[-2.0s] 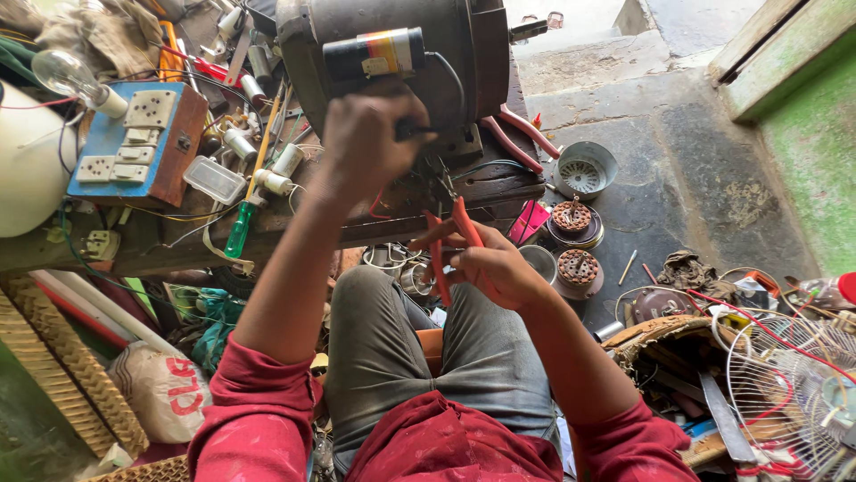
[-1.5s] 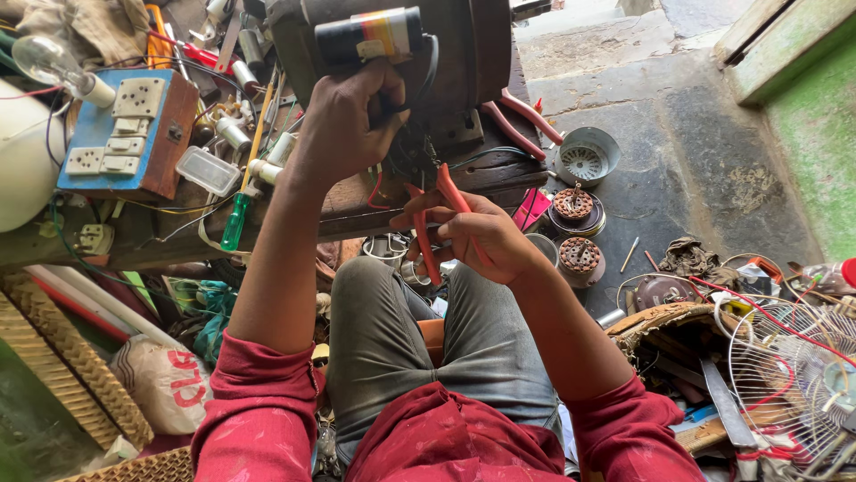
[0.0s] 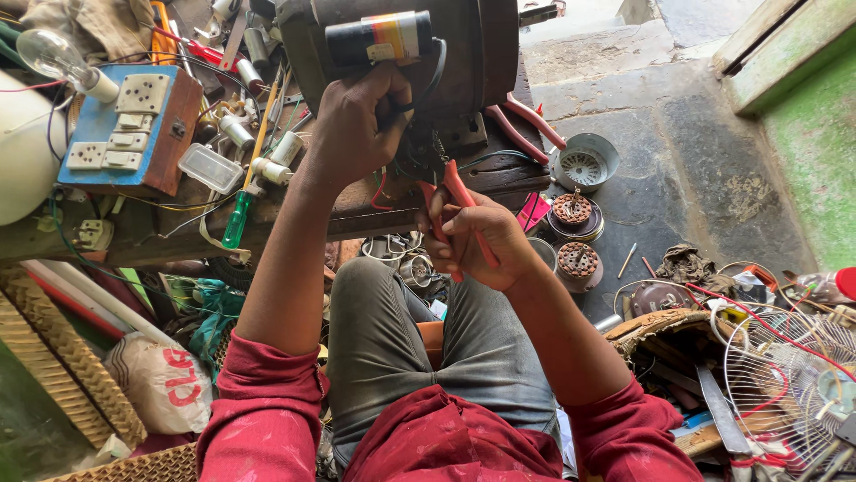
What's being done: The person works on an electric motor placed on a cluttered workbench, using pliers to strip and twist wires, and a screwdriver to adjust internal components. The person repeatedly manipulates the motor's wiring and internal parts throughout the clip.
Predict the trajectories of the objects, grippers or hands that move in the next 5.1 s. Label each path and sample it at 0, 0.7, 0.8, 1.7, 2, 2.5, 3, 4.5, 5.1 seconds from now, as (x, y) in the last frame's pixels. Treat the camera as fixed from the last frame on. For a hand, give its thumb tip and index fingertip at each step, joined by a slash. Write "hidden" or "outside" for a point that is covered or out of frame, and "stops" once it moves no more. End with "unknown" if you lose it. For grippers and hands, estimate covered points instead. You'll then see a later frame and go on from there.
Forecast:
orange-red handled wire cutters: (444, 198) (448, 202) (459, 205) (477, 202) (469, 199) (433, 201) (428, 196) (434, 200) (503, 171)
red motor lead wire with pale sleeve: (377, 193) (377, 193) (377, 193) (377, 193) (377, 193) hidden hidden (377, 153) (381, 163)
left hand: (405, 117)/(399, 101) (403, 118)/(397, 102) (407, 123)/(397, 105) (449, 165)/(373, 126) (442, 157)/(373, 122) (393, 164)/(368, 135) (386, 166)/(367, 142) (382, 171)/(369, 154) (403, 173)/(394, 160)
right hand: (454, 227)/(441, 215) (460, 237)/(440, 206) (464, 246)/(438, 211) (473, 241)/(473, 193) (465, 236)/(468, 194) (465, 218)/(424, 192) (456, 220)/(427, 196) (442, 236)/(427, 208) (512, 219)/(513, 186)

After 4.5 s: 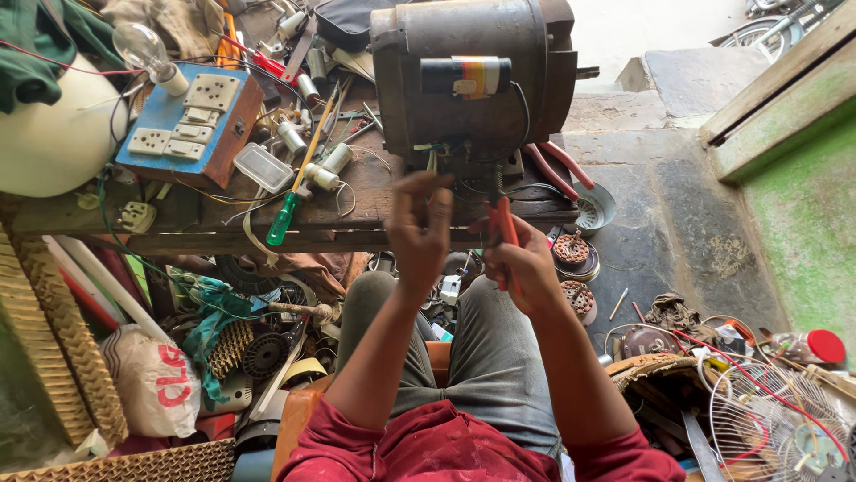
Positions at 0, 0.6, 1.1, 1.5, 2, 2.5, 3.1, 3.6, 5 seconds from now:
orange-red handled wire cutters: (500, 221) (551, 203) (553, 185) (532, 172) (528, 183) stops
red motor lead wire with pale sleeve: (431, 174) (431, 183) (428, 204) (429, 205) (423, 202) (412, 195) (409, 187) (433, 209) (410, 170)
left hand: (444, 190)/(434, 174) (461, 195)/(454, 182) (443, 218)/(419, 193) (447, 221)/(421, 186) (419, 217)/(405, 195) (397, 207)/(398, 196) (389, 207)/(393, 181) (417, 217)/(429, 194) (403, 180)/(419, 178)
right hand: (491, 256)/(477, 229) (547, 248)/(549, 218) (552, 207)/(556, 198) (545, 182)/(533, 166) (521, 208)/(521, 188) (417, 223)/(420, 217) (418, 207)/(415, 201) (438, 207)/(436, 203) (442, 214)/(443, 203)

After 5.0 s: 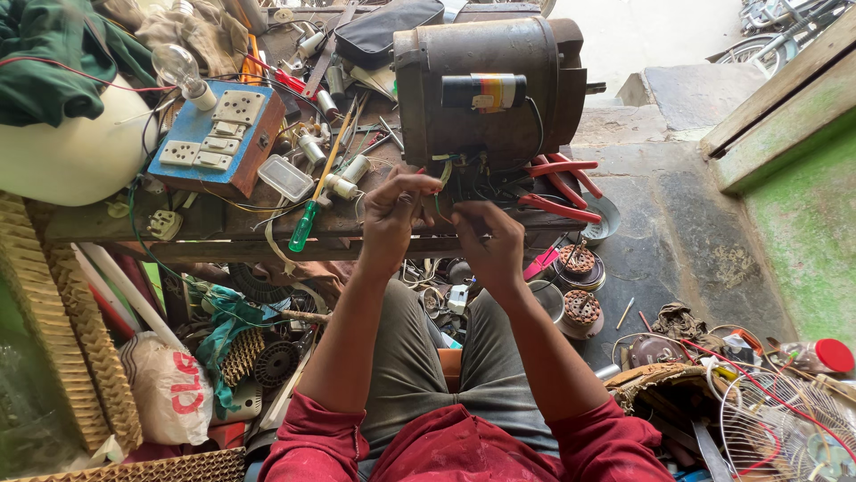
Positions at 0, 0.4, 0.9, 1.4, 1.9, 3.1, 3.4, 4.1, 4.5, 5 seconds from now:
pink-red handled combination pliers: (558, 171) (558, 171) (558, 171) (558, 171) (558, 171) (562, 159) (569, 160) (599, 140) (600, 146) (724, 156)
red motor lead wire with pale sleeve: (425, 174) (443, 195) (464, 201) (472, 214) (471, 219) (450, 186) (460, 193) (464, 221) (460, 214) (456, 222)
left hand: (421, 183)/(436, 181) (439, 200)/(427, 159) (455, 208)/(462, 194) (430, 211)/(444, 194) (455, 208)/(467, 197) (448, 186)/(457, 170) (458, 197)/(462, 191) (460, 222)/(461, 216) (457, 217)/(453, 217) (444, 219)/(455, 226)
right hand: (456, 216)/(458, 205) (454, 194)/(453, 186) (476, 208)/(481, 207) (496, 241)/(502, 239) (489, 245)/(492, 243) (565, 191)/(563, 162) (563, 181)/(569, 157) (612, 161)/(611, 147) (608, 173)/(615, 149) (672, 183)/(701, 152)

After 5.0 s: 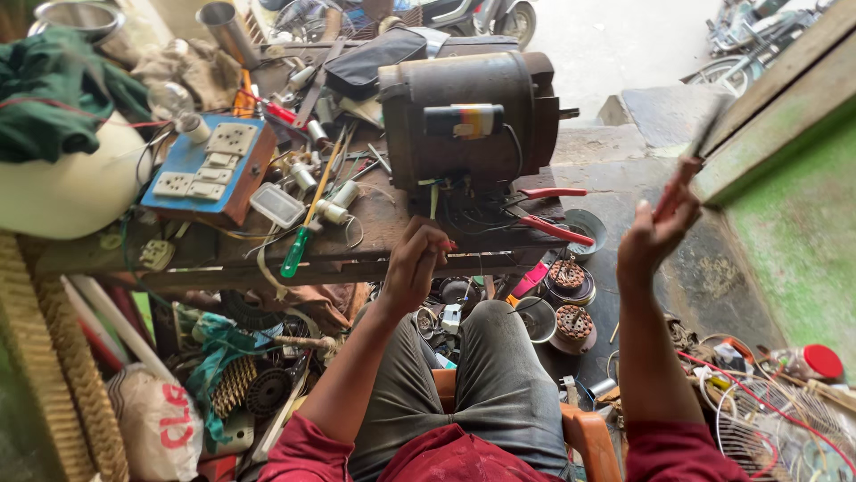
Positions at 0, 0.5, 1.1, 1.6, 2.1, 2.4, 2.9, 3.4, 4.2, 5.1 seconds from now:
pink-red handled combination pliers: (685, 174) (504, 302) (490, 276) (482, 265) (479, 269) (480, 274) (483, 267) (486, 272) (497, 260) (494, 255)
red motor lead wire with pale sleeve: (445, 242) (443, 248) (471, 235) (466, 225) (461, 229) (456, 231) (461, 230) (465, 223) (460, 219) (461, 216)
left hand: (433, 240)/(444, 246) (444, 232)/(440, 201) (449, 234)/(463, 221) (456, 233)/(463, 223) (452, 237)/(462, 225) (412, 215)/(413, 198) (453, 234)/(451, 221) (457, 229)/(451, 218) (459, 228)/(458, 217) (445, 248)/(436, 210)
right hand: (645, 199)/(669, 170) (501, 323)/(497, 304) (496, 310)/(488, 265) (464, 292)/(472, 262) (461, 293)/(462, 269) (466, 292)/(468, 285) (467, 289)/(471, 292) (470, 295)/(486, 264) (493, 299)/(495, 251) (489, 292)/(485, 256)

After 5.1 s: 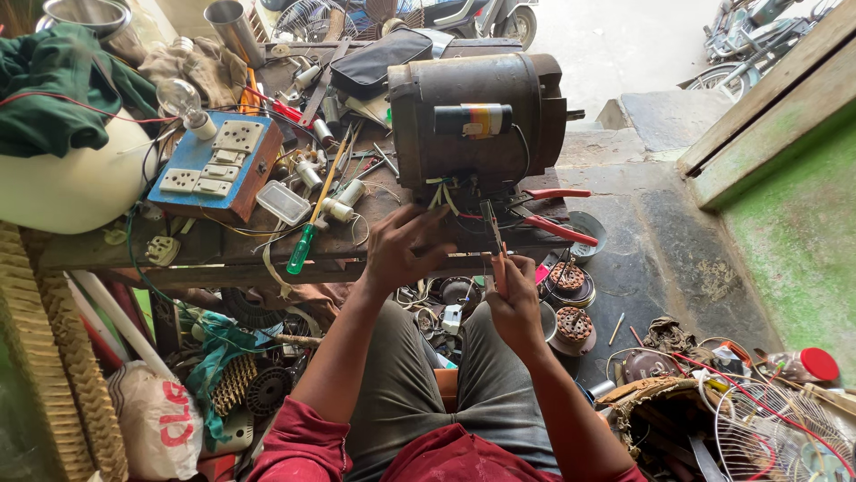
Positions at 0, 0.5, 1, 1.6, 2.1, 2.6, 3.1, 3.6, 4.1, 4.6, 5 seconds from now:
pink-red handled combination pliers: (499, 254) (487, 247) (482, 250) (480, 249) (473, 259) (468, 261) (484, 257) stops
red motor lead wire with pale sleeve: (467, 216) (460, 213) (460, 215) (451, 203) (451, 196) (452, 197) (448, 202) (451, 203) (445, 202) stops
left hand: (451, 246)/(443, 208) (455, 228)/(460, 217) (456, 234)/(455, 225) (459, 229)/(457, 222) (456, 220)/(449, 219) (449, 222)/(445, 222) (449, 237)/(450, 229) (459, 233)/(459, 226) (469, 241)/(449, 228) (471, 242)/(435, 233) (471, 245)/(432, 235)
right hand: (493, 291)/(490, 255) (489, 288)/(486, 246) (483, 285)/(476, 253) (480, 287)/(480, 248) (482, 302)/(452, 258) (489, 299)/(449, 260) (482, 292)/(475, 257) (490, 281)/(487, 245) (475, 291)/(464, 267) stops

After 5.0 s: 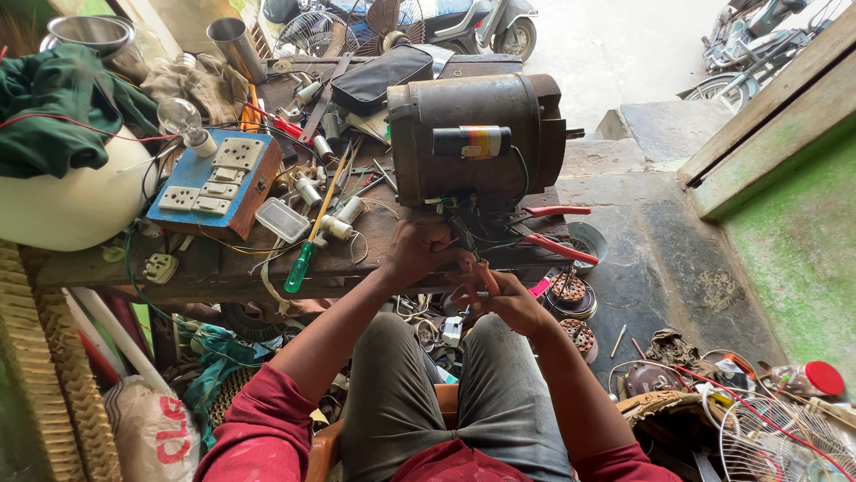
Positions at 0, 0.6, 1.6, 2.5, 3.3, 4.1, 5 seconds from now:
pink-red handled combination pliers: (479, 269) (557, 266) (547, 208) stops
red motor lead wire with pale sleeve: (443, 212) (442, 223) (450, 232) (442, 239) (441, 225) stops
left hand: (468, 258)/(429, 250) (442, 251)/(448, 238) (432, 242)/(445, 229) (440, 245)/(444, 235) (433, 252)/(446, 241) stops
right hand: (477, 305)/(457, 277) (553, 295)/(550, 295) (466, 241)/(464, 219) (471, 244)/(458, 231) (459, 252)/(460, 235) (462, 255)/(476, 247) (461, 245)/(459, 261)

